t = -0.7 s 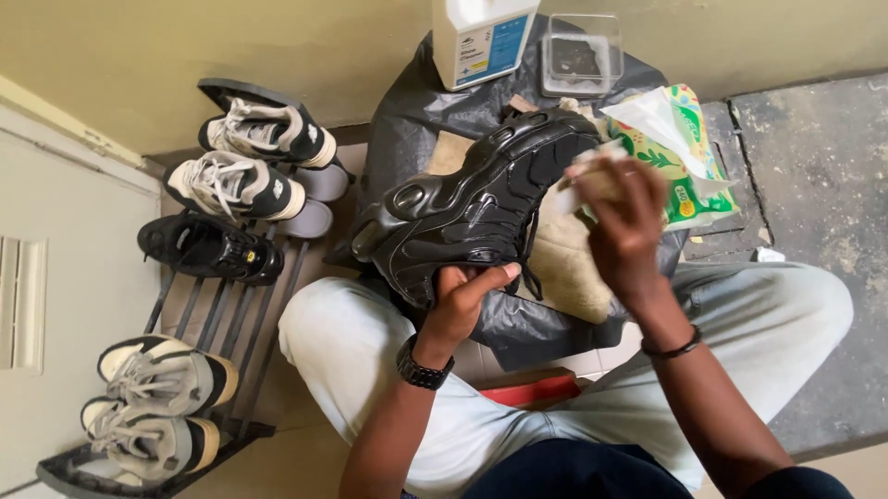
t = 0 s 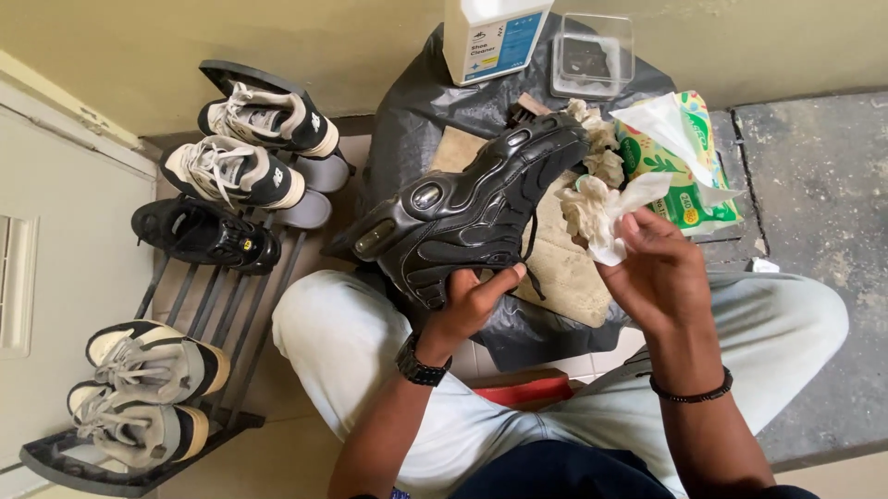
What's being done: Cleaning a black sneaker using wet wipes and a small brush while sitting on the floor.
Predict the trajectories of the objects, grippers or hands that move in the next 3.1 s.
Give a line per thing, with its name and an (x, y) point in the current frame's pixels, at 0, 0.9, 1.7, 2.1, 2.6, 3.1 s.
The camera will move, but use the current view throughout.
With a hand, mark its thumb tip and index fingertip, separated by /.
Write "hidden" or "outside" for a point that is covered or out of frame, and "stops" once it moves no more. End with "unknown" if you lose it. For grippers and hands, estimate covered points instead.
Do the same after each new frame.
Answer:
black sneaker: (469, 205) (506, 117) (600, 146) (617, 149) (610, 182) (609, 168)
crumpled white wet wipe: (604, 212) (609, 118) (662, 133) hidden hidden hidden
left hand: (521, 282)/(522, 261) (431, 189)/(426, 173) (599, 237)/(603, 212) (610, 298)/(614, 255) (543, 147)/(551, 88) (518, 122)/(505, 84)
right hand: (617, 228)/(604, 198) (594, 164)/(594, 124) (632, 223)/(638, 200) (679, 176)/(676, 162) (683, 133)/(667, 159) (752, 174)/(664, 87)

